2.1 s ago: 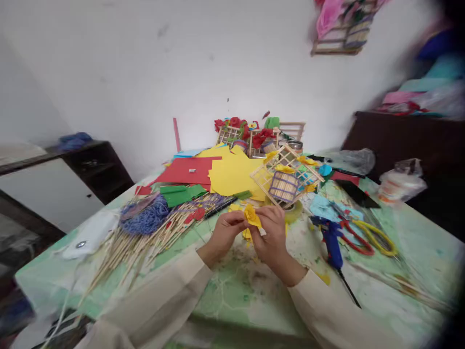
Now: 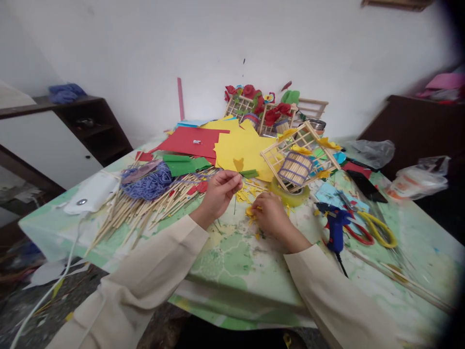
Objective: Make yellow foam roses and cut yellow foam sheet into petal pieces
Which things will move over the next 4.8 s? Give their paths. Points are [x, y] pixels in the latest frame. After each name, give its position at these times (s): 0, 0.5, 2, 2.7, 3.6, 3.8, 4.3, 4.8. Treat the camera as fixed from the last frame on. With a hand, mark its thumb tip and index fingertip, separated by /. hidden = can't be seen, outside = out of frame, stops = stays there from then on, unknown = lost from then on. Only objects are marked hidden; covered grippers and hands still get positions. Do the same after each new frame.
yellow foam rose on wire stem: [239, 165] [247, 172] [250, 174] [255, 179] [261, 186] [261, 187] [262, 188] [260, 191]
yellow foam petal: hidden [256, 195] [279, 187] [263, 188] [264, 192] [265, 192] hidden hidden
left hand: [241, 179]/[238, 178] [248, 184]/[245, 185] [251, 187]/[248, 189] [255, 192]/[253, 194] [260, 196]/[258, 199] [260, 197]/[258, 201] [262, 200]/[258, 205] [259, 202]/[261, 206]
right hand: [254, 209]/[251, 211] [257, 198]/[256, 198] [285, 184]/[281, 184] [262, 193]/[258, 192] [264, 191]/[262, 191] [266, 192]/[262, 193] [265, 193]/[265, 199] [263, 198]/[259, 199]

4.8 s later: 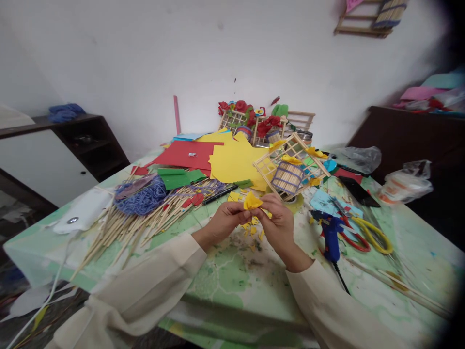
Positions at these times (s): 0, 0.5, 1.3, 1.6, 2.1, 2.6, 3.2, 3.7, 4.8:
yellow foam rose on wire stem: [252, 202] [250, 204] [254, 199] [253, 199] [252, 198] [254, 201] [255, 202] [257, 204] [261, 206]
left hand: [251, 213]/[254, 217] [253, 217]/[247, 227] [252, 211]/[248, 218] [253, 211]/[247, 220] [253, 210]/[247, 219] [254, 212]/[249, 219] [255, 212]/[250, 221] [257, 213]/[250, 224] [256, 215]/[252, 216]

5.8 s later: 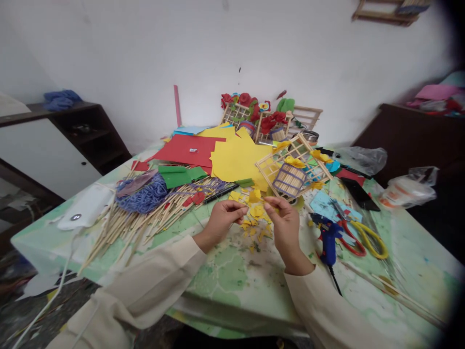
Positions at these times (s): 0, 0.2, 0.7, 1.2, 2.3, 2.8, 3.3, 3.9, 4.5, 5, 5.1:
yellow foam rose on wire stem: [255, 197] [256, 200] [258, 207] [258, 214] [236, 196] [202, 160] [232, 177] [239, 182] [246, 191] [253, 195] [253, 196]
left hand: [249, 209]/[246, 209] [253, 214]/[248, 212] [255, 219]/[249, 217] [255, 221]/[254, 219] [249, 212]/[246, 210] [211, 174]/[214, 175] [229, 186]/[229, 188] [238, 194]/[236, 196] [243, 201]/[241, 201] [248, 206]/[246, 205] [249, 207]/[247, 207]
right hand: [265, 204]/[265, 199] [271, 203]/[266, 211] [253, 213]/[253, 216] [254, 215]/[252, 219] [253, 216]/[250, 228] [294, 203]/[291, 203] [255, 213]/[251, 213] [250, 216]/[247, 212] [257, 204]/[260, 202] [250, 206]/[252, 205] [251, 205]/[253, 205]

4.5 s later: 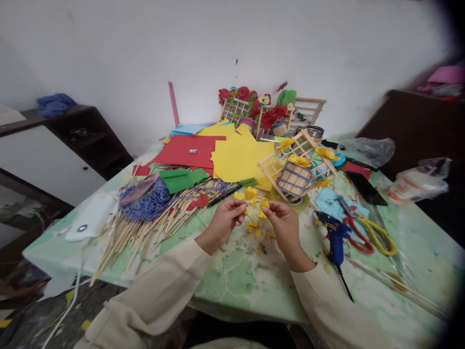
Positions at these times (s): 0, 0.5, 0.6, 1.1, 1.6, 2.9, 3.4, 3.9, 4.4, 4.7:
yellow foam rose on wire stem: [250, 195] [257, 199] [257, 200] [257, 204] [257, 204] [256, 217] [250, 211] [245, 215] [255, 218] [260, 219]
yellow foam petal: [264, 205] [256, 207] [256, 207] [259, 209] hidden [261, 223] [264, 227] stops
left hand: [248, 206]/[246, 206] [253, 212]/[251, 210] [254, 212]/[252, 211] [255, 213]/[256, 216] [254, 212]/[256, 216] [249, 220]/[251, 218] [251, 218]/[249, 221] [253, 217]/[248, 224] [255, 225]/[252, 225] [256, 222]/[253, 225]
right hand: [262, 208]/[265, 205] [255, 210]/[257, 209] [256, 210]/[258, 209] [257, 209]/[261, 210] [258, 207]/[258, 211] [261, 220]/[256, 220] [255, 223]/[257, 218] [255, 225]/[254, 226] [253, 227]/[256, 222] [255, 225]/[258, 221]

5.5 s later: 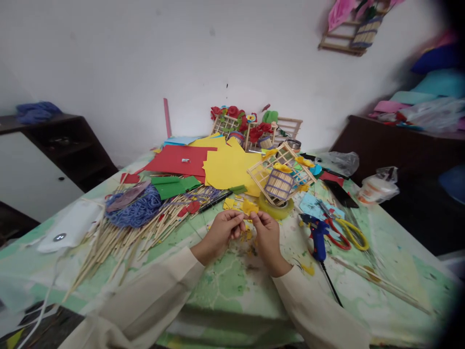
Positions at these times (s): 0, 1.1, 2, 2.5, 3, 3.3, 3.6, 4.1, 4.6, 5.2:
yellow foam rose on wire stem: [250, 207] [252, 208] [251, 208] [252, 208] [251, 209] [251, 209] [251, 209] [242, 203] stops
left hand: [247, 214]/[248, 219] [249, 216]/[246, 217] [249, 217]/[247, 220] [250, 217]/[251, 225] [249, 219]/[250, 224] [248, 219]/[249, 225] [249, 219]/[250, 225] [243, 211]/[242, 215] [241, 209]/[238, 214] [240, 210]/[239, 212]
right hand: [251, 212]/[249, 216] [258, 213]/[254, 217] [248, 216]/[251, 217] [249, 216]/[251, 219] [248, 218]/[251, 221] [248, 218]/[250, 222] [250, 216]/[252, 222] [259, 211]/[258, 215] [265, 211]/[264, 216] [266, 217]/[263, 218]

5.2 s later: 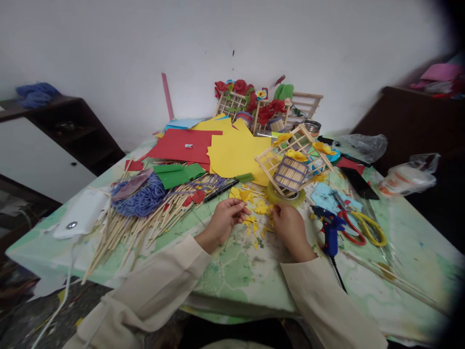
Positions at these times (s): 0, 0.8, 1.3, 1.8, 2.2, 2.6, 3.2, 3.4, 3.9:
blue hot glue gun: [330, 227] [342, 233] [356, 230] [313, 230] [274, 230] stops
right hand: [274, 210]/[271, 210] [333, 235]/[349, 243] [339, 237]/[347, 242] unknown

